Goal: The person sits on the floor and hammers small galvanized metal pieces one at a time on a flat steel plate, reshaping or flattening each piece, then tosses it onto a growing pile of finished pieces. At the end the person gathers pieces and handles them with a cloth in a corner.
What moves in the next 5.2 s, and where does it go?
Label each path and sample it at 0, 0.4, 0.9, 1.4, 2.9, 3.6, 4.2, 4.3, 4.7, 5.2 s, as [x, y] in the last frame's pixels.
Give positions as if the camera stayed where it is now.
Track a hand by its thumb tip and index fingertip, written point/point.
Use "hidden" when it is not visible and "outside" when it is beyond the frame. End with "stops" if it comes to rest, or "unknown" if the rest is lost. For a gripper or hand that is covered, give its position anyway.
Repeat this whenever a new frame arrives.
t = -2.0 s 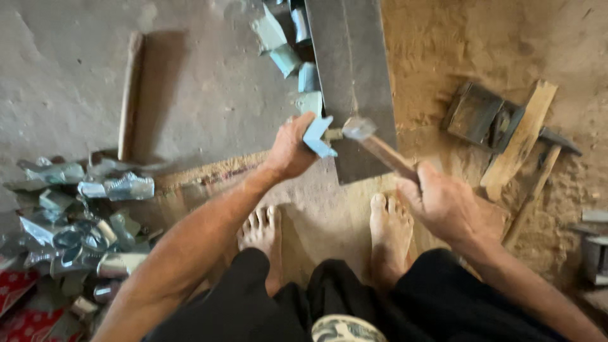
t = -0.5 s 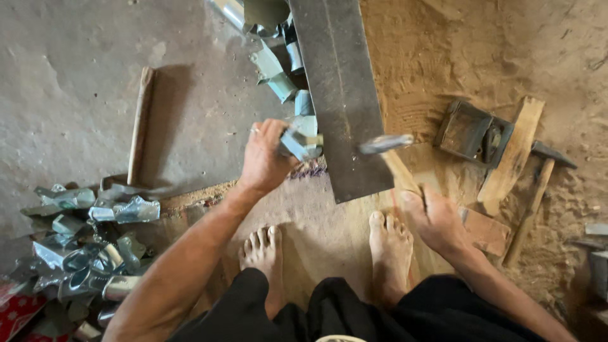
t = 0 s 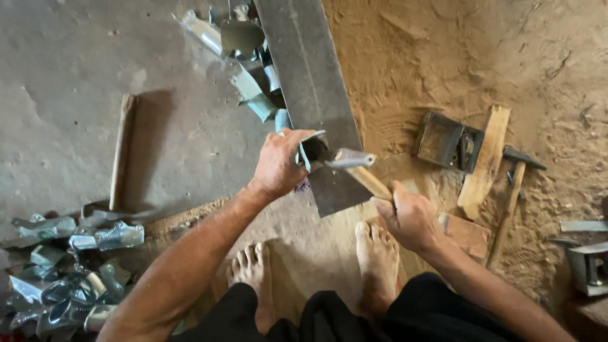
wooden-handled hammer: [366, 177] [418, 193] [394, 216] [394, 216] [394, 216] [399, 205] [365, 188] [356, 191] [343, 185] [347, 185]
galvanized metal tube bracket: [312, 150] [165, 206] hidden hidden hidden hidden hidden hidden hidden hidden
galvanized metal tube bracket: [253, 93] [253, 93] [253, 93] [250, 95] [280, 170] [295, 173] stops
left hand: [321, 164]/[317, 136] [172, 227]/[157, 191] [177, 135]/[165, 116] [241, 119]/[243, 101] [286, 188]/[286, 163] [303, 187]/[302, 167] [303, 186]/[301, 167] [304, 186]/[302, 167] stops
right hand: [381, 201]/[388, 195] [401, 224]/[404, 240] [411, 218]/[407, 207] [408, 220]/[403, 221] [342, 165]/[336, 161] [413, 230]/[423, 227] [386, 213]/[398, 212] [381, 216]/[393, 217] [379, 215]/[391, 212] [384, 214]/[395, 217]

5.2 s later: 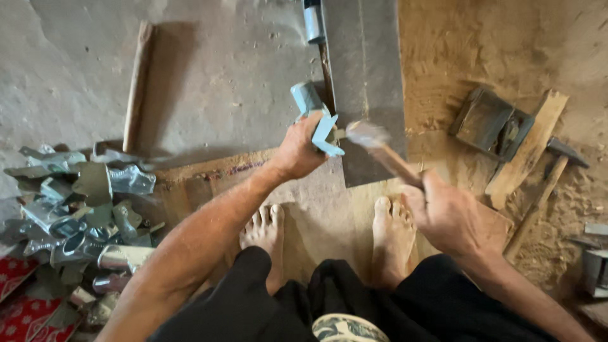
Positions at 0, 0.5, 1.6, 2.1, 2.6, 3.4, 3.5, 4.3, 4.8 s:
wooden-handled hammer: [386, 155] [532, 247] [432, 187] [419, 206] [419, 206] [419, 206] [419, 206] [419, 206] [423, 193]
galvanized metal tube bracket: [326, 134] [326, 135] [175, 96] [175, 132] [176, 160] stops
galvanized metal tube bracket: [306, 98] [306, 98] [306, 98] [306, 98] [299, 104] [283, 133] [283, 129] [327, 132] [328, 136]
left hand: [334, 148]/[329, 127] [332, 148]/[330, 127] [215, 144]/[208, 113] [191, 128]/[178, 92] [291, 111]/[281, 95] [303, 165]/[304, 135] [301, 161]/[300, 120] [332, 140]/[330, 120] [332, 145]/[329, 127]
right hand: [414, 191]/[424, 195] [437, 189]/[436, 184] [419, 210]/[416, 221] [482, 117]/[490, 106] [472, 104]/[475, 99] [386, 134]/[384, 130] [366, 135]/[367, 130] [425, 180]/[429, 177] [430, 214]/[434, 216]

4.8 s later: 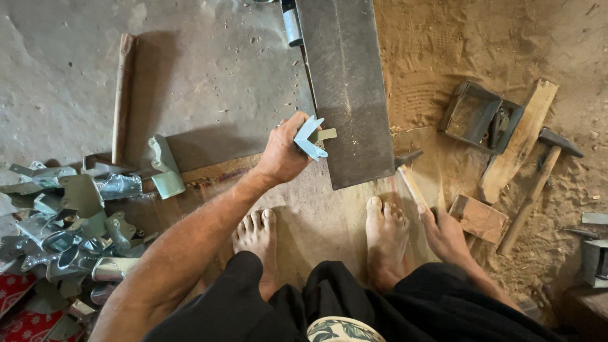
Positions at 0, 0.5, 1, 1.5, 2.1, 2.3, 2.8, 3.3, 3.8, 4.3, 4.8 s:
wooden-handled hammer: [414, 190] [424, 153] [379, 147] [393, 169] [366, 148] [399, 131] [394, 151] [396, 150] [418, 161] [390, 141] [390, 141]
galvanized metal tube bracket: [311, 139] [310, 138] [310, 137] [309, 138] [311, 137] [309, 137] [293, 121] [335, 121] [184, 165] [160, 183] [160, 183]
galvanized metal tube bracket: outside outside outside outside outside outside outside outside outside outside [173, 60]
left hand: [319, 147]/[314, 130] [321, 147]/[313, 130] [324, 145]/[313, 130] [323, 146]/[313, 130] [324, 143]/[314, 127] [322, 146]/[312, 129] [308, 136]/[298, 103] [342, 140]/[344, 108] [177, 186]/[167, 167] [235, 0]/outside [182, 78]/[164, 60]
right hand: [423, 211]/[427, 212] [442, 195]/[447, 197] [406, 184]/[418, 182] [406, 185]/[414, 180] [400, 180]/[409, 181] [430, 171]/[428, 174] [410, 179]/[420, 180] [408, 182]/[420, 178] [435, 184]/[439, 191] [437, 189]/[430, 190] [413, 175]/[408, 172]

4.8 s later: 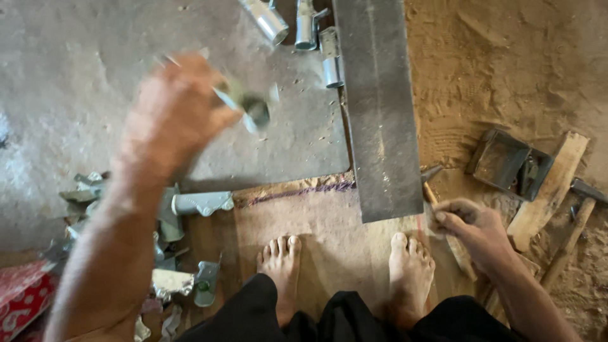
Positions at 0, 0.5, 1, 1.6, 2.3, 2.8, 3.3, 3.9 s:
wooden-handled hammer: [435, 201] [435, 201] [435, 201] [452, 203] [410, 193] [443, 211] [438, 214] [402, 194]
galvanized metal tube bracket: [242, 105] [276, 153] [321, 163] [350, 175] stops
left hand: [240, 116]/[227, 100] [273, 173]/[266, 148] [323, 174]/[324, 157] [348, 184]/[345, 169] stops
right hand: [441, 216]/[436, 212] [367, 176]/[371, 172] [436, 186]/[435, 182] [462, 237]/[472, 241] [435, 237]/[455, 239] [446, 236]/[460, 236] [445, 235]/[455, 227] [434, 237]/[451, 235]

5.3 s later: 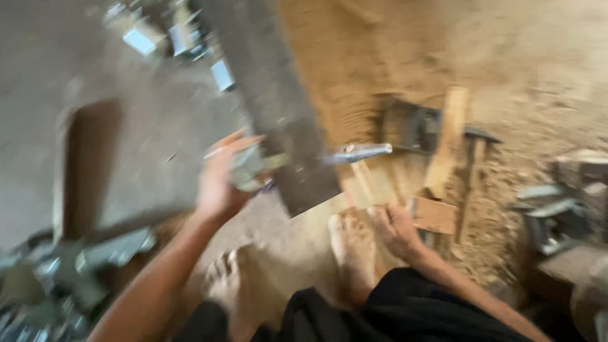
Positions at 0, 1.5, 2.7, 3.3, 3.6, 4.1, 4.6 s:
wooden-handled hammer: [364, 174] [379, 207] [379, 207] [379, 207] [379, 207] [379, 207] [380, 181]
galvanized metal tube bracket: [251, 167] hidden [111, 317] stops
galvanized metal tube bracket: [133, 32] [133, 32] [168, 129] [216, 183] [245, 187] [256, 181] [266, 183]
left hand: [266, 172]/[255, 144] [81, 282]/[54, 279] [185, 149]/[174, 143] [252, 196]/[231, 165] [256, 194]/[252, 176] [263, 185]/[259, 170] [272, 190]/[269, 174]
right hand: [374, 210]/[374, 224] [421, 134]/[420, 129] [493, 153]/[489, 153] [340, 186]/[334, 179] [292, 174]/[288, 170] [332, 161]/[333, 156] [383, 202]/[395, 201]

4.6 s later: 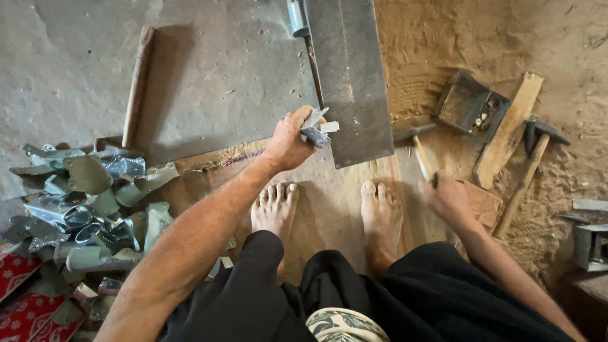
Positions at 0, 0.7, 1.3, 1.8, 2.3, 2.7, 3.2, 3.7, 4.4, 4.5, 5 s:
wooden-handled hammer: [423, 159] [379, 145] [389, 136] [367, 140] [367, 135] [455, 149] [495, 82] [398, 134] [369, 202] stops
galvanized metal tube bracket: [316, 128] [318, 129] [319, 129] [319, 129] [318, 129] [318, 130] [325, 85] [338, 103] [130, 213] stops
galvanized metal tube bracket: [298, 17] [298, 17] [298, 17] [298, 17] [298, 17] [298, 17] [298, 17] [298, 17] [298, 17] [298, 17] [265, 34]
left hand: [318, 140]/[319, 122] [317, 139]/[318, 121] [314, 139]/[319, 122] [314, 140]/[316, 122] [314, 140]/[315, 122] [313, 139]/[312, 121] [332, 116]/[323, 82] [341, 125]/[344, 95] [280, 30]/[270, 32] [298, 20]/[279, 27] [287, 75]/[274, 83]
right hand: [421, 181]/[433, 183] [393, 171]/[402, 168] [397, 162]/[405, 162] [382, 169]/[395, 173] [391, 164]/[405, 173] [406, 165]/[416, 159] [466, 135]/[463, 142] [396, 158]/[405, 154] [414, 209]/[409, 215] [416, 215]/[410, 220] [421, 195]/[416, 194]

